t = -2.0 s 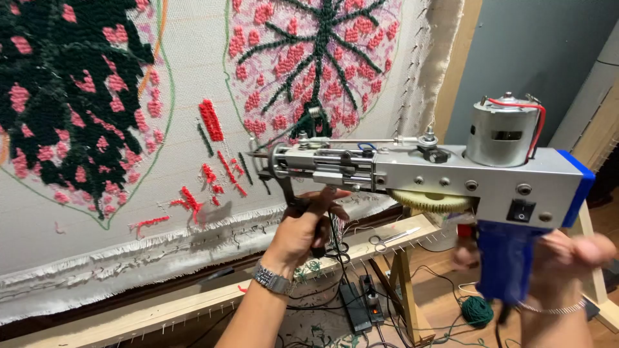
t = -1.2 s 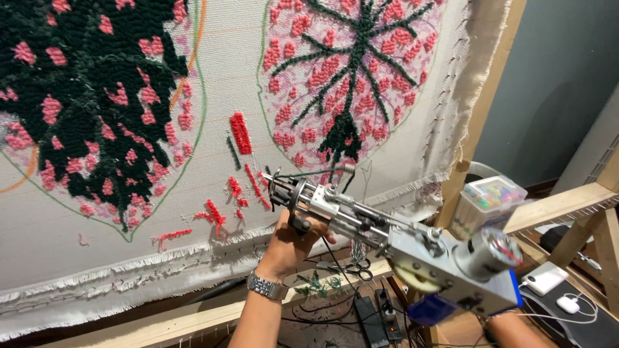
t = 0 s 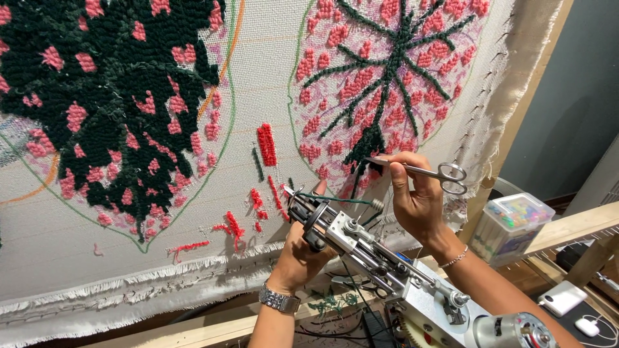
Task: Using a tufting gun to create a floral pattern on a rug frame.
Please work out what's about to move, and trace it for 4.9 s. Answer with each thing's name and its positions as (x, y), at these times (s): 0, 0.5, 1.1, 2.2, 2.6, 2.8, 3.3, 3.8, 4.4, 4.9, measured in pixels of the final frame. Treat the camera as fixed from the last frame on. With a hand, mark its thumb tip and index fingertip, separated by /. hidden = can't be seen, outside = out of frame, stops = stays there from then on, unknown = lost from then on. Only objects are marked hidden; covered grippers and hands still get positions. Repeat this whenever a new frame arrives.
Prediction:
silver and blue tufting gun: (426, 304) (425, 305) (424, 302) (433, 310) (435, 311) (435, 310) (430, 313) (435, 283) (469, 229) (494, 221)
small silver scissors: (424, 171) (407, 174) (406, 170) (407, 173) (416, 173) (409, 171) (434, 247) (435, 259) (437, 277) (437, 277)
left hand: (322, 229)/(323, 186) (342, 245)/(323, 183) (341, 242)/(321, 185) (352, 248)/(343, 215) (354, 249)/(325, 187) (353, 247)/(343, 210) (345, 243)/(325, 188) (336, 233)/(339, 233) (360, 224)/(364, 218) (386, 246)/(393, 245)
right hand: (393, 169)/(390, 159) (381, 167)/(380, 156) (378, 167)/(379, 156) (383, 168)/(383, 157) (387, 168)/(388, 158) (382, 165)/(383, 154) (448, 249)/(446, 244) (458, 271)/(451, 262) (563, 347)/(487, 292) (562, 267)/(509, 263)

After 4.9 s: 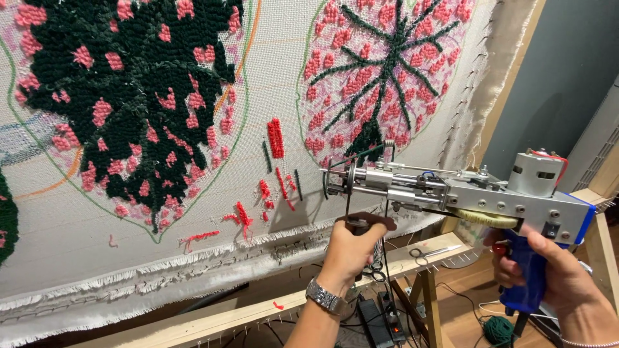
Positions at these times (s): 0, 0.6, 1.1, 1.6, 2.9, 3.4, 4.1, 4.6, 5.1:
silver and blue tufting gun: (478, 201) (486, 203) (481, 196) (440, 158) (396, 137) (398, 141) (448, 167) (485, 190) (529, 172)
left hand: (384, 227)/(390, 226) (385, 244)/(385, 233) (384, 231)/(394, 226) (330, 210)/(346, 208) (307, 195)/(319, 192) (306, 195)/(319, 192) (346, 211)/(359, 205) (389, 218)/(390, 220) (389, 212)/(389, 207)
right hand: (535, 239)/(491, 240) (546, 244)/(514, 232) outside/(512, 244) (436, 312)/(449, 320) outside (448, 213)/(444, 201) (513, 208)/(485, 204) (542, 242)/(516, 232) (581, 238)/(545, 234)

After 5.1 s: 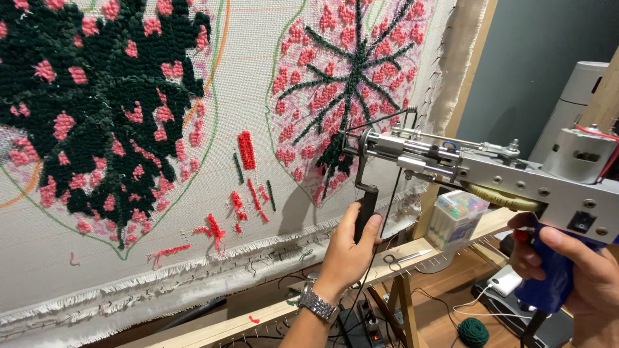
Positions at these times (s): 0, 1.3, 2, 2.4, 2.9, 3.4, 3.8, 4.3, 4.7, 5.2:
silver and blue tufting gun: (498, 176) (563, 153) (537, 160) (535, 159) (527, 163) (519, 167) (513, 173) (483, 193) (470, 205) (462, 205)
left hand: (378, 218)/(376, 213) (341, 211)/(306, 177) (336, 206)/(298, 176) (335, 208)/(299, 178) (337, 210)/(312, 181) (338, 205)/(312, 174) (341, 203)/(314, 174) (380, 224)/(372, 210) (385, 225)/(388, 221) (383, 222)/(383, 228)
right hand: (546, 233)/(515, 232) (618, 196)/(585, 193) (578, 228)/(547, 222) (575, 228)/(546, 224) (571, 230)/(540, 224) (564, 231)/(533, 227) (560, 236)/(529, 229) (535, 250)/(506, 245) (516, 255)/(507, 258) (511, 258)/(502, 259)

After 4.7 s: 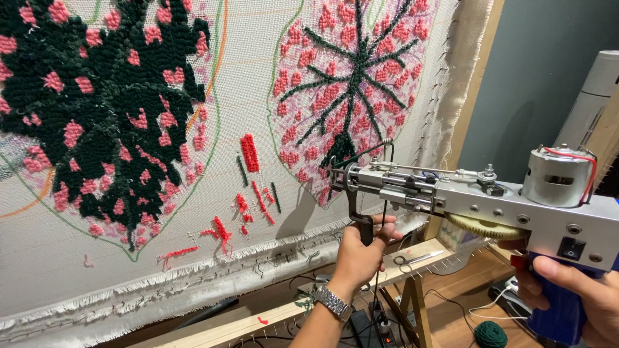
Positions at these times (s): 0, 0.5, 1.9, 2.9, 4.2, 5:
silver and blue tufting gun: (482, 205) (473, 205) (446, 212) (466, 206) (444, 206) (393, 201)
left hand: (391, 226)/(394, 222) (388, 223)/(389, 229) (367, 214)/(368, 226) (380, 220)/(381, 220) (364, 213)/(365, 224) (347, 199)/(341, 205)
right hand: (533, 258)/(524, 261) (528, 261)/(519, 262) (495, 270)/(494, 258) (520, 267)/(506, 261) (490, 266)/(490, 257) (420, 261)/(433, 253)

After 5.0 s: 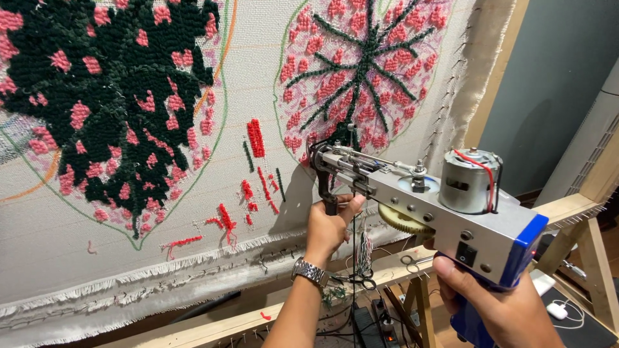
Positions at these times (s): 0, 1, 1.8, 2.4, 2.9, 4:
silver and blue tufting gun: (411, 201) (445, 200) (503, 200) (498, 202) (497, 224) (453, 195)
left hand: (361, 197)/(354, 203) (380, 201)/(374, 199) (403, 228)/(406, 233) (412, 231)/(413, 230) (425, 238)/(425, 253) (381, 208)/(379, 211)
right hand: (440, 265)/(452, 257) (488, 263)/(495, 255) (579, 269)/(539, 267) (572, 267)/(538, 268) (554, 266)/(534, 273) (499, 260)/(500, 254)

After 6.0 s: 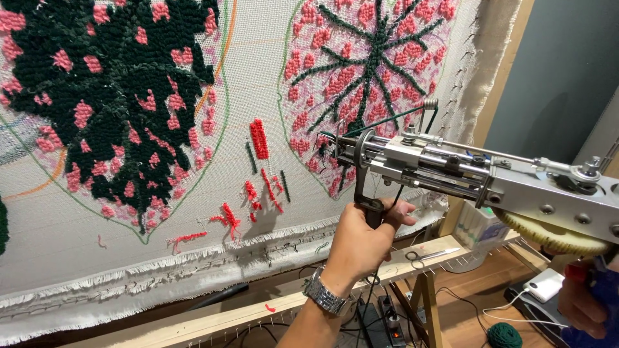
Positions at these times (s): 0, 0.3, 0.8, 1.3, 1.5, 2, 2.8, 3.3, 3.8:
silver and blue tufting gun: (546, 201) (528, 195) (549, 191) (570, 186) (569, 186) (570, 185) (558, 186) (541, 185) (507, 194)
left hand: (404, 209)/(412, 210) (407, 213)/(403, 209) (323, 164)/(309, 157) (327, 177)/(324, 178) (329, 169)/(320, 167) (345, 176)/(334, 171) (329, 166)/(320, 149) (309, 162)/(301, 162) (388, 218)/(391, 197)
right hand: outside/(588, 272) (571, 272)/(534, 247) unknown

